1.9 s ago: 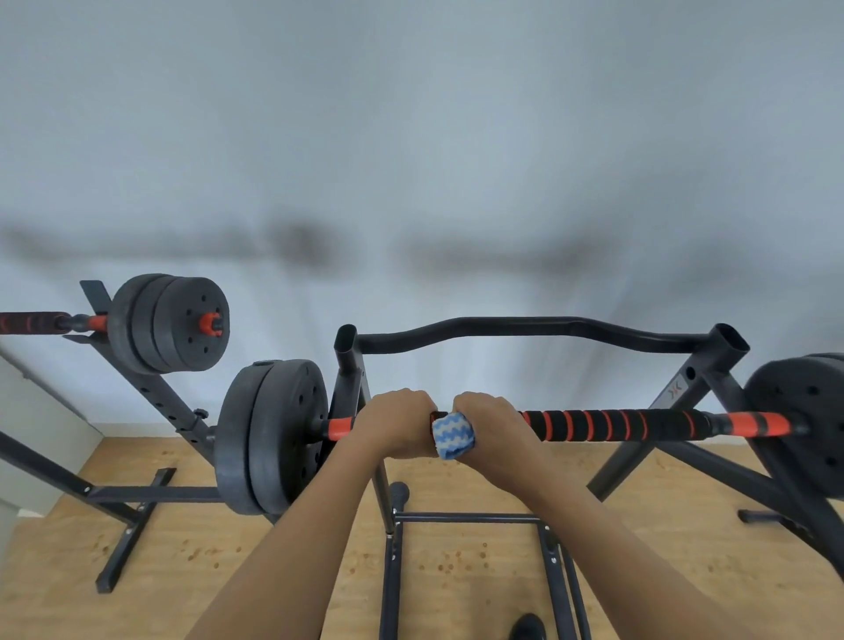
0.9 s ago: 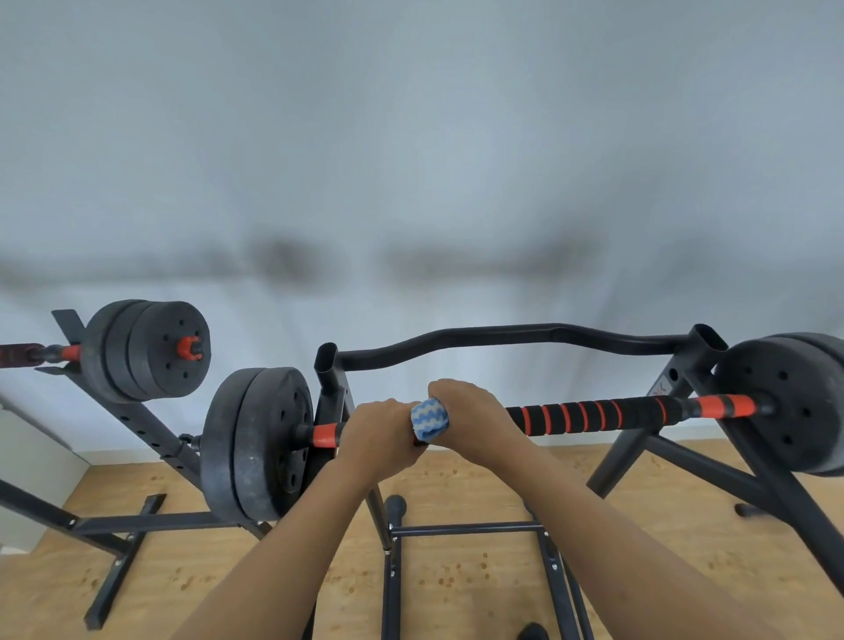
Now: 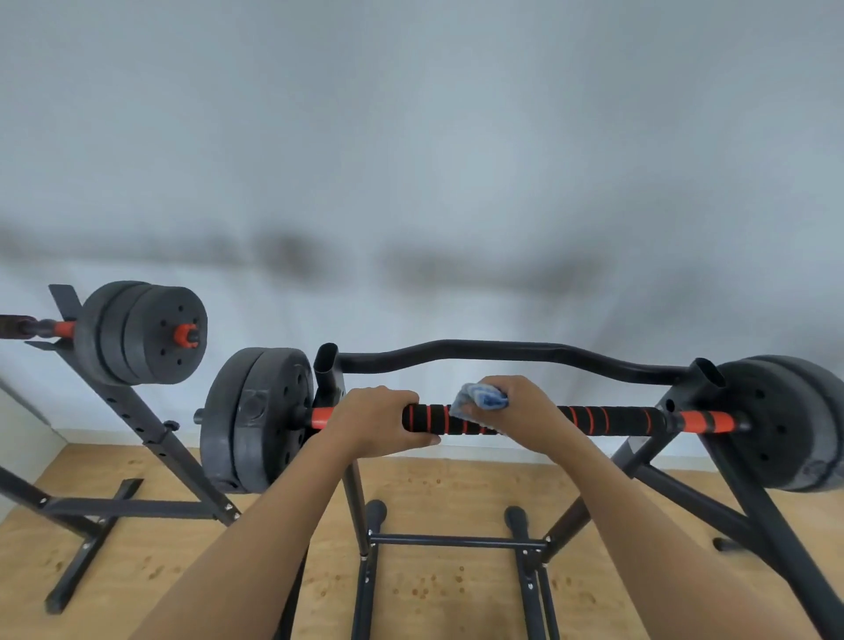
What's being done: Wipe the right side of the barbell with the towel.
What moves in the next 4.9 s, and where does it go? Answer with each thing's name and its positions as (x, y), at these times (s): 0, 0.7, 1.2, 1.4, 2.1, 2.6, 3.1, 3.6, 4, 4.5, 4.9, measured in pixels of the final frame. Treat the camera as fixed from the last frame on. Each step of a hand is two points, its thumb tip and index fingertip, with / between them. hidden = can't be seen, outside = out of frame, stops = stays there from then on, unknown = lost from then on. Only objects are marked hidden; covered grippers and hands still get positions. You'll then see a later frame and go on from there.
blue and white zigzag towel: (480, 399) (445, 436) (447, 418) (448, 412) (445, 407) (444, 409) (442, 417) (440, 424) (446, 438) (444, 437) (454, 458)
barbell with black and orange grip and large plates: (517, 420) (514, 423) (520, 424) (520, 425) (518, 430) (522, 436) (524, 448) (526, 461) (530, 476) (527, 479) (529, 470)
left hand: (436, 436)/(405, 419) (434, 433)/(405, 411) (437, 435)/(403, 410) (436, 432)/(405, 408) (418, 432)/(407, 427) (421, 447)/(402, 443) (420, 460)/(401, 454) (414, 476)/(400, 467) (430, 512)/(408, 507) (424, 504)/(405, 491) (432, 490)/(415, 467)
right hand: (459, 405)/(481, 415) (435, 443)/(446, 408) (434, 428)/(451, 405) (439, 423)/(454, 400) (438, 416)/(453, 407) (438, 419)/(452, 412) (446, 426)/(452, 421) (442, 433)/(449, 427) (439, 446)/(450, 450) (434, 446)/(446, 456) (452, 465)/(447, 449)

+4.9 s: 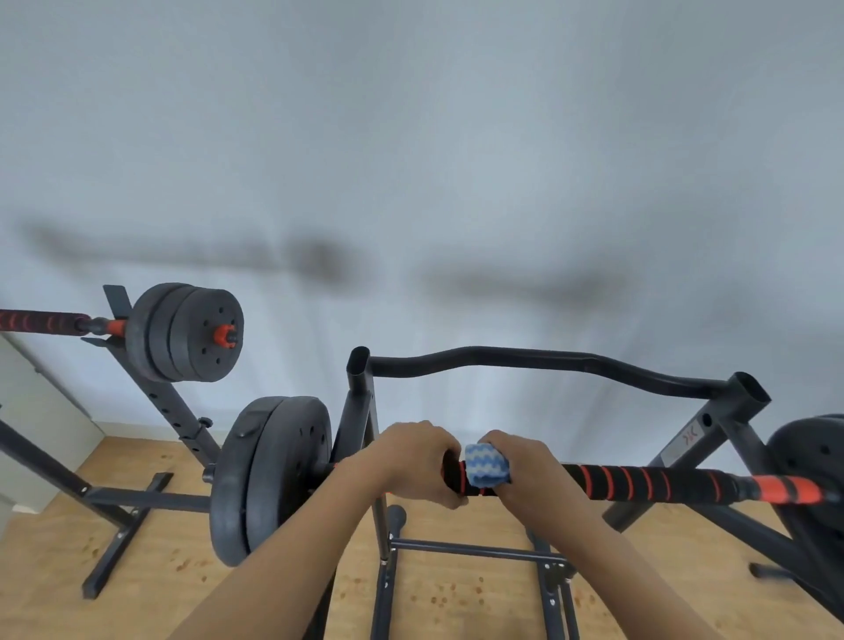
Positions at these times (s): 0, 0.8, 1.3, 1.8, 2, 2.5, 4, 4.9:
blue and white zigzag towel: (485, 465) (484, 458) (488, 446) (496, 444) (510, 427) (524, 444) (505, 431) (490, 430)
barbell with black and orange grip and large plates: (562, 480) (561, 467) (560, 456) (551, 449) (553, 441) (567, 439) (566, 439) (564, 449)
left hand: (463, 496)/(445, 472) (461, 460)/(451, 457) (462, 462)/(452, 449) (477, 470)/(463, 451) (499, 463)/(466, 452) (503, 442)/(479, 438) (501, 451)/(485, 434) (496, 458)/(479, 438)
right hand: (483, 471)/(479, 456) (486, 464)/(480, 440) (487, 449)/(476, 426) (500, 450)/(477, 426) (504, 438)/(490, 414) (513, 452)/(504, 424) (493, 445)/(498, 416) (489, 433)/(490, 409)

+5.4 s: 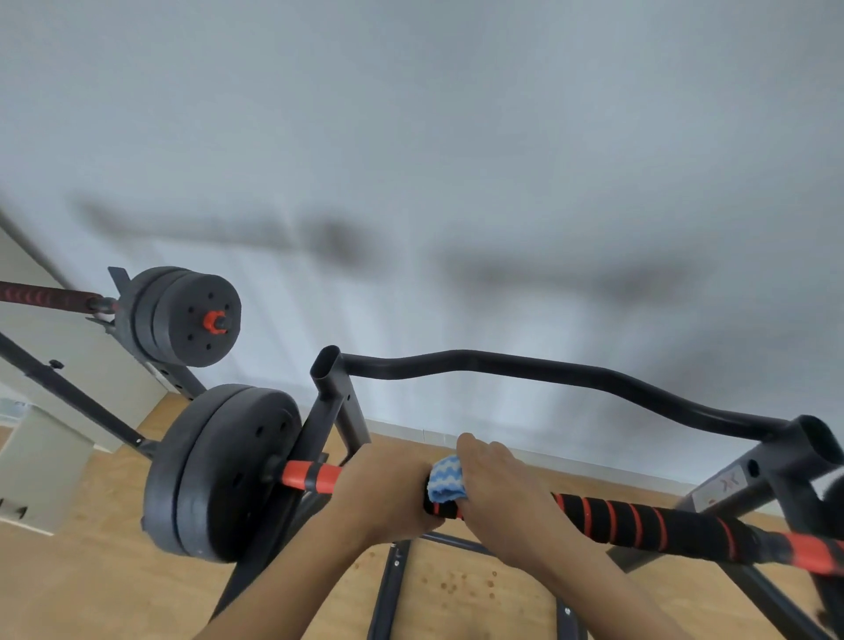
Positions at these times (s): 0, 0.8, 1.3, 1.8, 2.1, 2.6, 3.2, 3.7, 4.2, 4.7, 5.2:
blue and white zigzag towel: (446, 479) (439, 504) (434, 539) (449, 514) (455, 527) (449, 546) (447, 519) (443, 504) (505, 427) (488, 449) (482, 470)
barbell with black and orange grip and large plates: (538, 509) (537, 548) (538, 579) (534, 583) (541, 569) (533, 560) (535, 541) (534, 517) (533, 501) (535, 497) (538, 492)
left hand: (443, 495)/(431, 480) (425, 519)/(425, 513) (416, 543)/(404, 535) (404, 555)/(389, 554) (410, 571)/(405, 552) (420, 561)/(406, 539) (435, 525)/(411, 509) (437, 502)/(410, 493) (463, 514)/(411, 492) (455, 491)/(421, 476) (439, 496)/(432, 477)
right hand: (454, 485)/(453, 453) (455, 514)/(452, 486) (469, 554)/(451, 529) (449, 520)/(464, 527) (450, 532)/(459, 520) (428, 554)/(453, 533) (438, 530)/(457, 513) (433, 514)/(454, 499) (498, 439)/(518, 444) (492, 455)/(500, 468) (486, 475)/(484, 460)

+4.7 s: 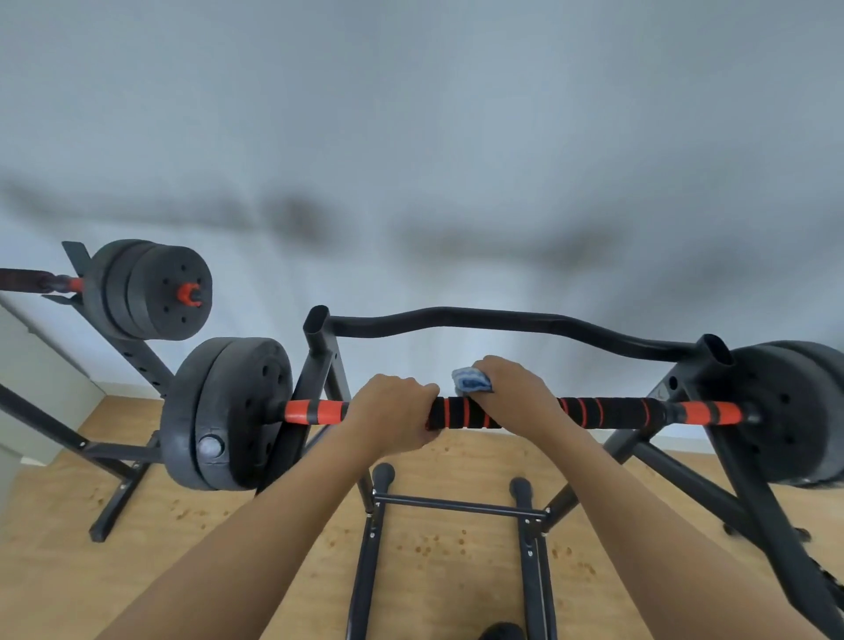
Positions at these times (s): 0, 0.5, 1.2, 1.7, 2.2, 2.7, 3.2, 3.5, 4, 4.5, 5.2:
blue and white zigzag towel: (471, 380) (467, 397) (475, 386) (472, 378) (471, 372) (474, 369) (475, 367) (474, 372) (475, 374) (512, 376) (495, 365)
barbell with black and orange grip and large plates: (512, 413) (515, 408) (509, 396) (512, 389) (509, 385) (512, 386) (514, 381) (520, 382) (521, 382) (514, 385) (515, 387)
left hand: (445, 417)/(415, 409) (431, 425)/(423, 410) (438, 413)/(428, 398) (437, 391)/(426, 390) (446, 379)/(437, 384) (451, 402)/(438, 392) (444, 385)/(435, 381) (455, 387)/(441, 377) (468, 389)/(445, 380) (484, 393)/(457, 384) (483, 393)/(459, 384)
right hand: (474, 385)/(482, 394) (471, 400)/(469, 388) (485, 391)/(465, 375) (478, 382)/(462, 368) (479, 378)/(464, 364) (483, 374)/(464, 364) (482, 374)/(465, 363) (477, 376)/(464, 361) (482, 379)/(472, 366) (499, 383)/(506, 382) (484, 371)/(501, 367)

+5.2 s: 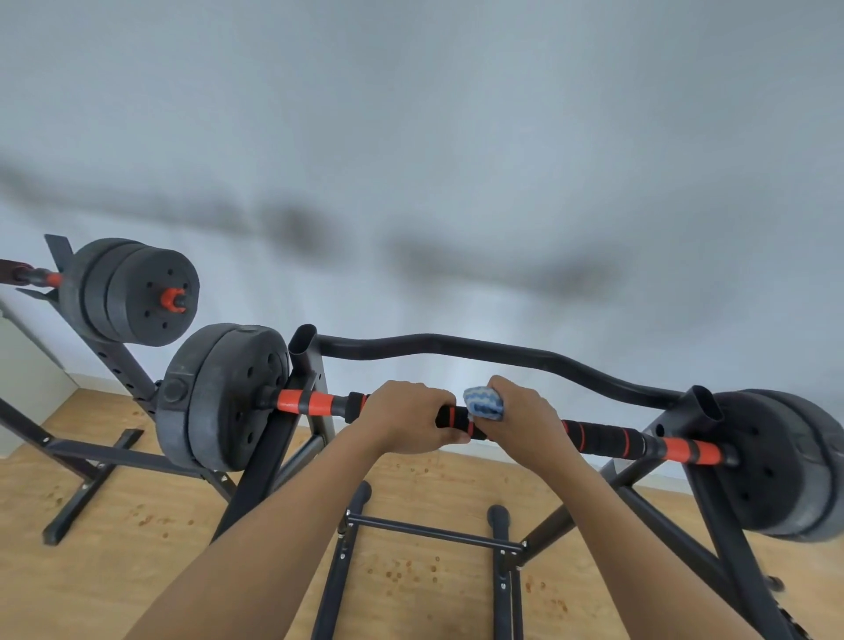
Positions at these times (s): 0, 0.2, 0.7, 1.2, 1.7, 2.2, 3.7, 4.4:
blue and white zigzag towel: (483, 402) (477, 400) (471, 407) (469, 434) (472, 448) (467, 466) (478, 519) (513, 518)
barbell with black and orange grip and large plates: (501, 426) (503, 431) (496, 440) (504, 463) (505, 482) (504, 506) (498, 557) (498, 579)
left hand: (468, 430)/(444, 418) (465, 434)/(449, 416) (434, 435)/(422, 431) (423, 472)/(408, 472) (441, 503)/(414, 470) (421, 503)/(403, 496) (433, 563)/(423, 537) (458, 580)/(437, 543)
right hand: (471, 408)/(489, 404) (468, 402)/(485, 407) (473, 411)/(483, 412) (476, 437)/(481, 432) (473, 449)/(482, 448) (476, 474)/(480, 470) (468, 530)/(480, 534) (516, 523)/(511, 527)

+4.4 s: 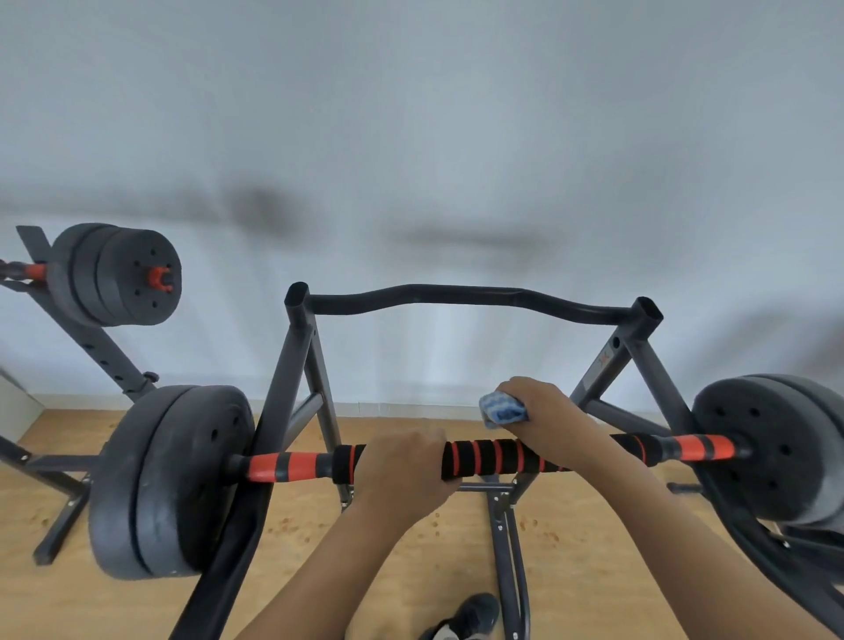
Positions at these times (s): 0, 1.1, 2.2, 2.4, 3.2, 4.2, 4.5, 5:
blue and white zigzag towel: (502, 409) (476, 420) (479, 399) (479, 399) (478, 389) (512, 349) (497, 381) (488, 371)
barbell with black and orange grip and large plates: (496, 457) (492, 434) (492, 410) (488, 407) (484, 397) (481, 383) (482, 383) (480, 391)
left hand: (463, 463)/(443, 439) (446, 437)/(437, 433) (449, 413)/(445, 417) (449, 405)/(442, 409) (448, 402)/(435, 399) (457, 397)/(432, 387) (451, 396)/(434, 388) (437, 402)/(435, 401)
right hand: (506, 413)/(501, 416) (490, 427)/(468, 414) (477, 400)/(464, 387) (479, 403)/(464, 388) (477, 396)/(463, 378) (500, 356)/(507, 360) (495, 385)/(494, 380) (479, 377)/(489, 373)

